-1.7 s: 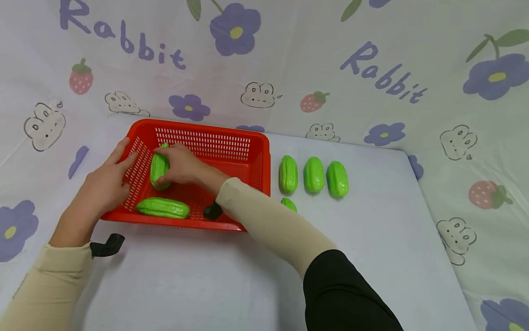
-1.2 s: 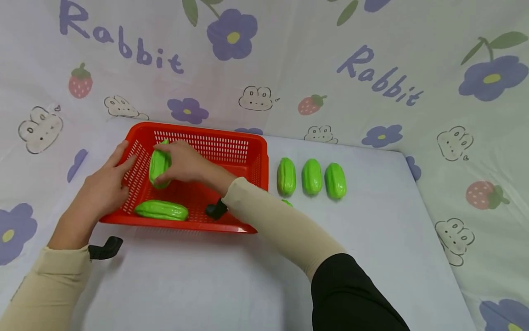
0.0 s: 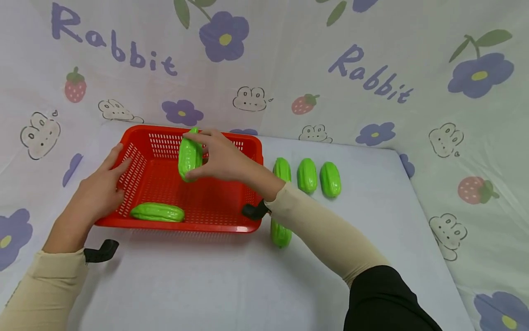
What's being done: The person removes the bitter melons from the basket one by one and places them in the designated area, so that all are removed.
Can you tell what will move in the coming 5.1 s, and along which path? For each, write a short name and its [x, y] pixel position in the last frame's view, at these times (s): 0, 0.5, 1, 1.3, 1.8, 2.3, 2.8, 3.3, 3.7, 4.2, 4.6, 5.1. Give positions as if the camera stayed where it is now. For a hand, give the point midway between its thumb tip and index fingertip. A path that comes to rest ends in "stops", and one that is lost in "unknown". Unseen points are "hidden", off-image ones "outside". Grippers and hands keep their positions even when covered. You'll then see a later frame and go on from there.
green bitter melon: [190, 157] [205, 154] [217, 155] [223, 156] [231, 156] [244, 157] [256, 159] [270, 164] [279, 167] [284, 168] [289, 168] [298, 174]
right hand: [196, 157] [210, 155] [222, 155] [227, 156] [234, 156] [246, 157] [258, 159] [271, 164] [279, 167] [284, 167] [290, 167] [297, 174]

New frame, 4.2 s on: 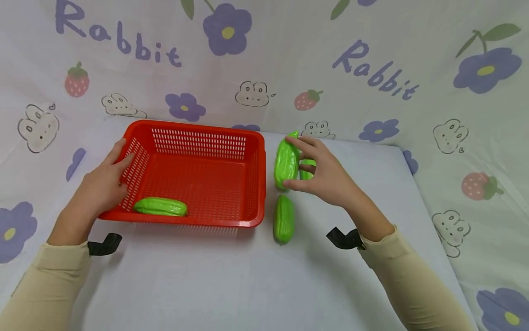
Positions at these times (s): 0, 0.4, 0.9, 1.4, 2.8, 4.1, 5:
green bitter melon: [287, 163] [292, 162] [301, 168] [311, 177] [312, 216] [311, 220] [310, 222]
right hand: [287, 162] [293, 161] [300, 168] [309, 177] [310, 211] [310, 215] [307, 176]

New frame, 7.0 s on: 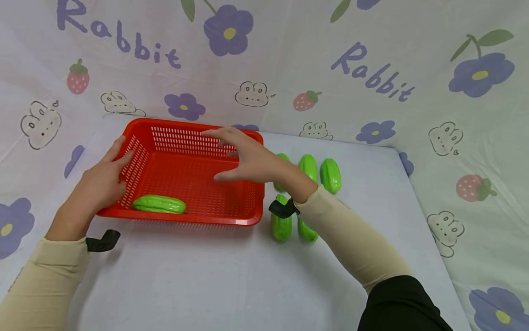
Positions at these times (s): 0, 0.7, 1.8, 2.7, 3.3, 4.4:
right hand: [219, 157] [197, 159] [187, 171] [173, 191] [168, 199] [173, 196]

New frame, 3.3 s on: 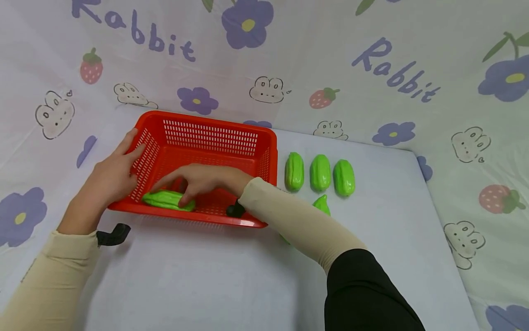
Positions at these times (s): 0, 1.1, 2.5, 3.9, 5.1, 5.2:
green bitter melon: [169, 200] [176, 197] [198, 156] [270, 156] [323, 177] [326, 180]
right hand: [179, 196] [184, 193] [206, 153] [274, 153] [323, 171] [328, 174]

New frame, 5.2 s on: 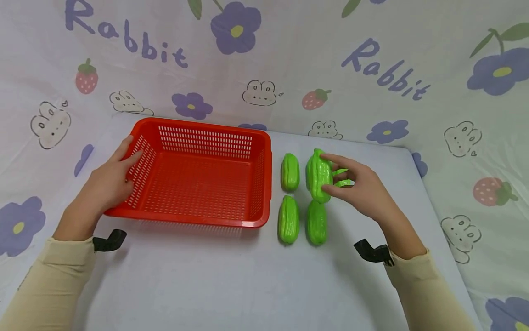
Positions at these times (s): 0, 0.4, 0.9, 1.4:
green bitter melon: [320, 177] [334, 182] [345, 196] [346, 212]
right hand: [321, 171] [332, 175] [343, 187] [344, 203]

